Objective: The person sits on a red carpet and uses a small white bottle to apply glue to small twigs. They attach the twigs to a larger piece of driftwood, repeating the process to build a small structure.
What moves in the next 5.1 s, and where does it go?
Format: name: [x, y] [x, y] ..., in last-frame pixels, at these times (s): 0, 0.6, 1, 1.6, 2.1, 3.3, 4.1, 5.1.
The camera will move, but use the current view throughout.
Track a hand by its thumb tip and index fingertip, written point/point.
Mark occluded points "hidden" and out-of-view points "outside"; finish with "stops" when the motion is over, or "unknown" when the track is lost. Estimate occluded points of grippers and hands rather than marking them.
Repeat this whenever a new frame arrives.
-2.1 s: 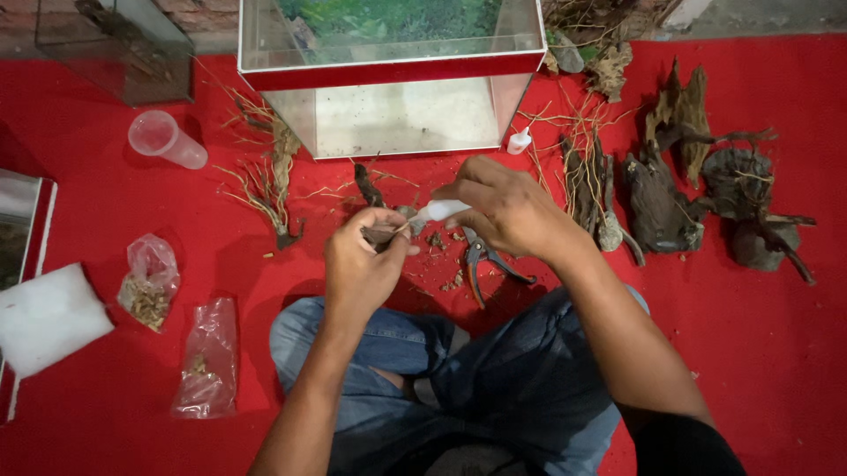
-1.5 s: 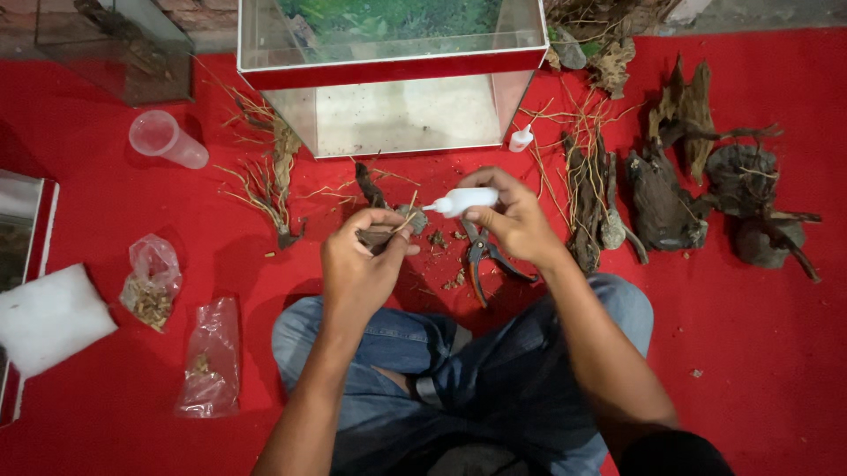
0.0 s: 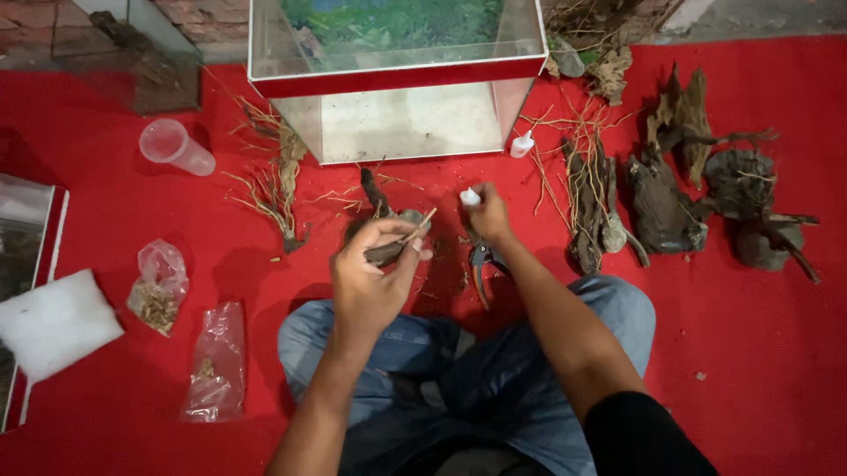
small dark driftwood piece with twig: [385, 253] [371, 268] stops
thin light twig: hidden hidden hidden hidden hidden hidden [437, 216] [426, 250]
left hand: [418, 242]/[418, 231] [401, 253]/[403, 229] [398, 254]/[395, 224] [394, 251]/[391, 227] [387, 249]/[385, 232] [383, 254]/[370, 218] [399, 258]/[385, 221] [392, 249]/[382, 223]
right hand: [464, 200]/[472, 194] [465, 205]/[475, 190] [463, 204]/[472, 190] [460, 209]/[472, 188] [470, 200]/[489, 181] [446, 239]/[447, 234] [451, 204]/[449, 193] [434, 256]/[434, 246]

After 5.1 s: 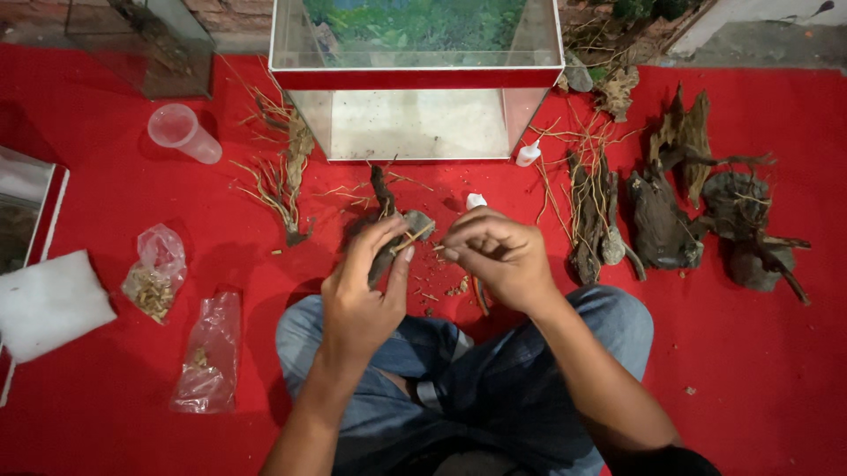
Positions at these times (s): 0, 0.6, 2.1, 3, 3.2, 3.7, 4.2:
small dark driftwood piece with twig: [381, 263] [380, 264] [385, 267] [388, 268] [392, 270] [398, 271] [397, 247]
left hand: [408, 243]/[401, 216] [416, 251]/[404, 223] [382, 262]/[398, 222] [418, 260]/[413, 247] [422, 263]/[421, 251] [433, 276]/[426, 261] [427, 253]/[405, 220]
right hand: [446, 254]/[447, 243] [444, 250]/[445, 244] [448, 259]/[451, 249] [467, 237]/[461, 237] [463, 234]/[460, 233] [458, 245]/[456, 243] [460, 234]/[454, 228]

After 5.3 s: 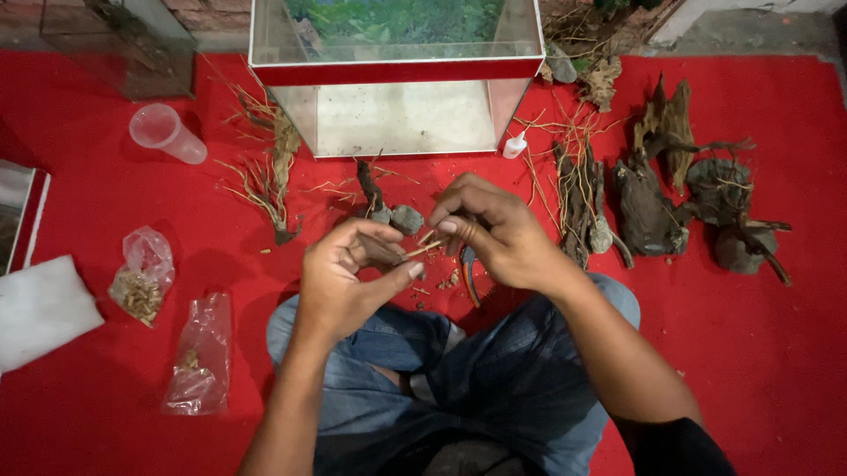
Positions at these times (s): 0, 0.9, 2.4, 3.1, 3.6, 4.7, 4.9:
left hand: [419, 271]/[399, 238] [424, 275]/[418, 243] stops

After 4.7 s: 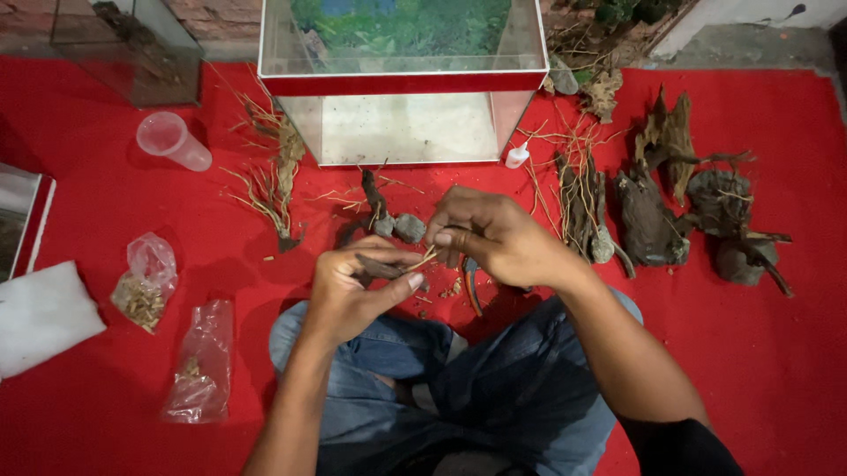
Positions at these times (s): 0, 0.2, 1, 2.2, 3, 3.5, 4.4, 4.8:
white glue bottle: hidden hidden hidden [466, 205] [458, 207] [455, 208] stops
small dark driftwood piece with twig: [380, 268] [380, 267] [376, 265] [353, 251] [360, 235] stops
thin light twig: [427, 253] [429, 251] [427, 240] [405, 220] [405, 202] stops
left hand: [424, 280]/[420, 257] [423, 278]/[419, 255] [416, 275]/[413, 253] [398, 257]/[395, 237] [401, 235]/[394, 216] stops
right hand: [436, 234]/[433, 245] [436, 235]/[433, 244] [455, 184]/[443, 188] [455, 208]/[465, 204] [453, 220]/[450, 188] [452, 223]/[446, 195] stops

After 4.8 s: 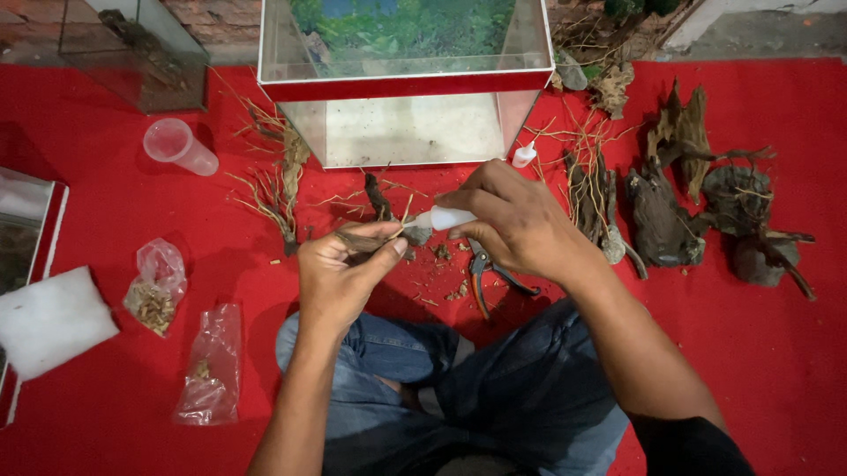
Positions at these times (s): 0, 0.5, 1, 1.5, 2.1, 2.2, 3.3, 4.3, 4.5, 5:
white glue bottle: [449, 217] [446, 219] [443, 220] [443, 220] [449, 217] [458, 213] [471, 205] stops
small dark driftwood piece with twig: [361, 242] [363, 242] [364, 242] [366, 241] [364, 242] [364, 242] [377, 246] stops
left hand: [404, 245]/[394, 225] [405, 245]/[395, 225] [406, 245]/[396, 226] [406, 245]/[398, 227] [406, 245]/[397, 225] [407, 245]/[398, 225] [422, 243]/[409, 223] stops
right hand: [445, 233]/[441, 205] [449, 236]/[445, 209] [451, 234]/[444, 207] [450, 235]/[443, 209] [451, 231]/[446, 206] [451, 230]/[444, 201] [486, 202]/[466, 197] [474, 199]/[474, 199] stops

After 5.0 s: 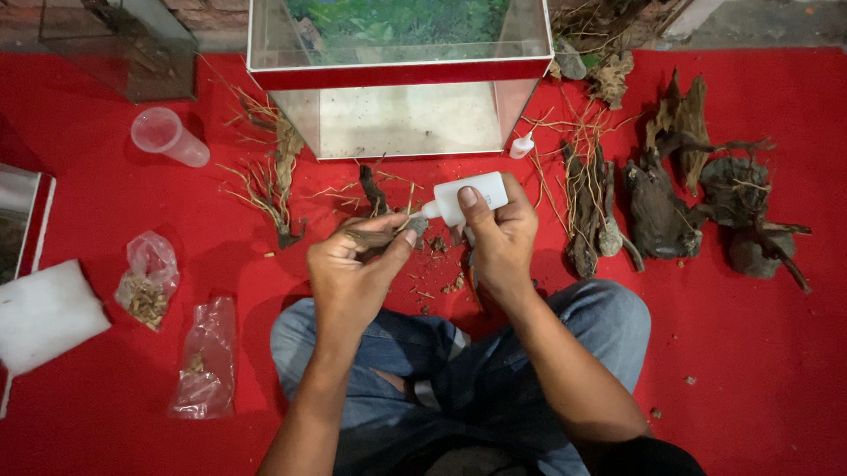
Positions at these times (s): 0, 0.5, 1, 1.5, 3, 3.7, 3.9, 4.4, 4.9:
white glue bottle: [468, 198] [467, 200] [466, 201] [465, 201] [466, 204] [491, 183] [483, 171] [489, 180] [483, 192]
small dark driftwood piece with twig: [371, 238] [370, 238] [371, 238] [370, 238] [369, 237] [361, 244] [360, 247] [369, 253] [370, 258]
thin light twig: [410, 200] [410, 199] [411, 199] [410, 198] [410, 197] [407, 201] [406, 203] [413, 212] [422, 217]
left hand: [417, 235]/[407, 217] [419, 236]/[407, 218] [418, 236]/[406, 218] [416, 235]/[406, 216] [418, 235]/[406, 216] [413, 239]/[400, 219] [412, 240]/[398, 221] [414, 250]/[406, 232] [419, 258]/[410, 237]
right hand: [466, 193]/[467, 193] [462, 193]/[465, 193] [459, 199]/[465, 193] [459, 194]/[463, 191] [463, 199]/[468, 196] [506, 176]/[501, 168] [484, 171]/[495, 149] [485, 181]/[492, 170] [475, 193]/[489, 187]

